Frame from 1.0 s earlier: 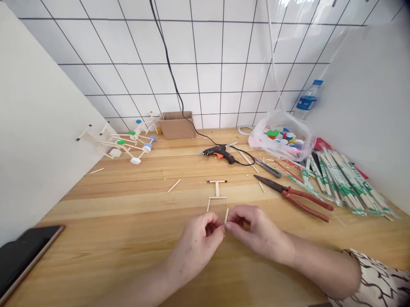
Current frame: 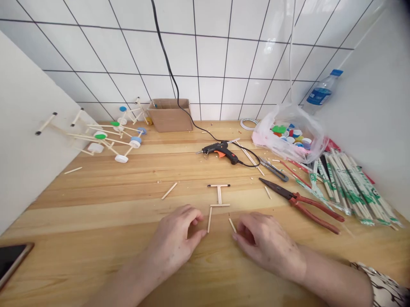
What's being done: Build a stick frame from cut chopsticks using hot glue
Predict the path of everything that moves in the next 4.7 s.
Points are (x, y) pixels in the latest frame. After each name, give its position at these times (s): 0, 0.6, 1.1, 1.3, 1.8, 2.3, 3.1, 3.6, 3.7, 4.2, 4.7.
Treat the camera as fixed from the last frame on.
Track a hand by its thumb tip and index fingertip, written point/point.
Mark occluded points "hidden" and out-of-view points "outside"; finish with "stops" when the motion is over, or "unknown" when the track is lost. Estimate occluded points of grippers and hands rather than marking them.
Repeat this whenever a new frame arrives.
cut chopstick piece: (233, 226) (231, 225) (232, 220) (232, 219) stops
left hand: (199, 229)/(201, 227) (202, 231)/(207, 223) (204, 230)/(210, 223) (203, 230)/(209, 224) (204, 231)/(209, 225) (203, 231)/(208, 223) stops
right hand: (238, 234)/(241, 238) (238, 234)/(233, 238) (239, 234)/(229, 235) (237, 231)/(230, 235) (237, 230)/(229, 232) (237, 229)/(229, 231) (241, 213)/(232, 210) (239, 229)/(230, 224) (238, 229)/(230, 224) (238, 229)/(229, 225) (239, 227)/(230, 228)

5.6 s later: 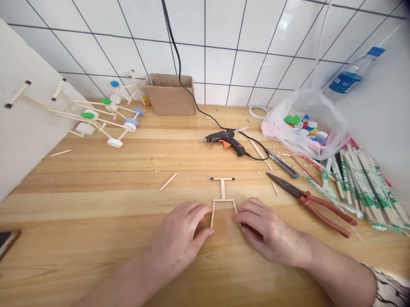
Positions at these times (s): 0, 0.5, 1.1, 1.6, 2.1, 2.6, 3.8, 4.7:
left hand: (206, 225)/(212, 217) (205, 225)/(213, 216) (203, 226)/(213, 209) stops
right hand: (244, 225)/(235, 230) (245, 221)/(238, 219) (242, 221)/(238, 216) (241, 229)/(235, 216) (241, 227)/(233, 217) (241, 227)/(233, 217) (245, 211)/(235, 204) (243, 215)/(235, 205)

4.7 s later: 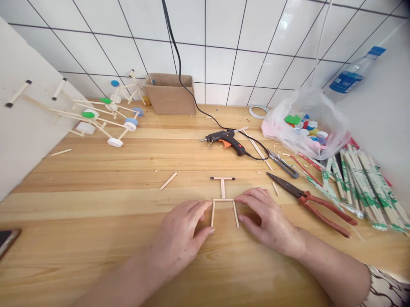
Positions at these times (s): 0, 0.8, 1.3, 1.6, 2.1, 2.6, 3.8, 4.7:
cut chopstick piece: (168, 181) (168, 181) (176, 184) (225, 231) (227, 235) (226, 230) (224, 230) (224, 240)
left hand: (205, 223)/(214, 206) (197, 207)/(199, 195) (174, 187)/(172, 193) (218, 231)/(212, 239) (219, 240)/(220, 244) (213, 230)/(213, 238) (207, 225)/(208, 230) (205, 221)/(207, 228)
right hand: (243, 215)/(235, 205) (245, 214)/(237, 203) (246, 211)/(239, 205) (244, 232)/(238, 219) (242, 238)/(237, 242) (243, 224)/(239, 229) (241, 232)/(234, 232) (245, 217)/(243, 223)

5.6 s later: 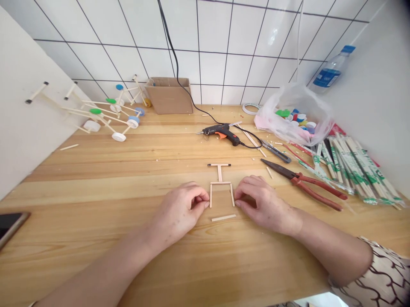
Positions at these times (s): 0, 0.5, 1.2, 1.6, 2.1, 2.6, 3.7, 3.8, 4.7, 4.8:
cut chopstick piece: (224, 218) (224, 218) (224, 218) (224, 218) (224, 218) (224, 218) (229, 226) (230, 223) (189, 174) (188, 174)
short thin chopstick piece: (269, 172) (269, 173) (225, 203) (218, 206) (221, 207) (220, 207) (245, 178) (246, 178) (244, 172) (244, 171)
left hand: (204, 202)/(206, 207) (205, 199)/(207, 206) (204, 199)/(207, 203) (203, 199)/(207, 204) (205, 199)/(208, 205) (204, 196)/(207, 201) (217, 220)/(221, 232) (215, 216)/(218, 227) (183, 177)/(187, 180) (183, 177)/(186, 180)
right hand: (239, 201)/(238, 204) (271, 171)/(271, 176) (233, 202)/(232, 207) (226, 203)/(227, 211) (245, 188)/(243, 192) (227, 207)/(226, 210) (252, 178)/(250, 182) (252, 177)/(251, 181) (251, 172)/(249, 175) (251, 172)/(249, 175)

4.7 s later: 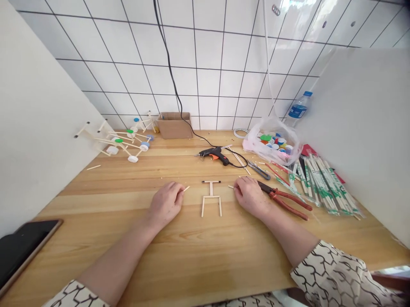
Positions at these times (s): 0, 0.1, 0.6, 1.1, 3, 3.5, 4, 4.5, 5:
green-printed plastic chopstick wrapper: hidden hidden hidden hidden (200, 201) (202, 209) (204, 205) (279, 162) (276, 165)
left hand: (181, 191)/(184, 194) (181, 192)/(183, 194) (182, 191)/(183, 193) (185, 193)/(187, 193) (181, 185)/(181, 188) (182, 191)/(185, 196) (183, 188)/(186, 195) stops
right hand: (237, 187)/(235, 189) (237, 187)/(235, 189) (245, 185)/(241, 186) (289, 173)/(285, 178) (226, 219)/(225, 226) (224, 226)/(226, 237) (226, 219)/(228, 228) (284, 169)/(284, 174) (251, 173)/(253, 176)

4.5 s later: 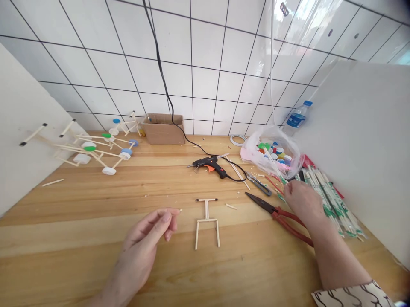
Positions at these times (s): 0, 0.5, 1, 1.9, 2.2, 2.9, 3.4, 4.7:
pair of wooden chopsticks: hidden hidden hidden (166, 220) (169, 218) (172, 216) (206, 258) (198, 260)
left hand: (173, 216)/(178, 218) (175, 218)/(180, 221) (167, 216)/(172, 213) (164, 219)/(168, 224) (164, 219)/(166, 226) (168, 217)/(169, 225) (202, 256)/(197, 271) (191, 262)/(201, 278)
right hand: (286, 185)/(286, 190) (251, 188)/(252, 191) (279, 181)/(278, 184) (223, 238)/(218, 241) (221, 243)/(216, 248) (218, 247)/(213, 254) (215, 264)/(221, 268) (214, 268)/(223, 279)

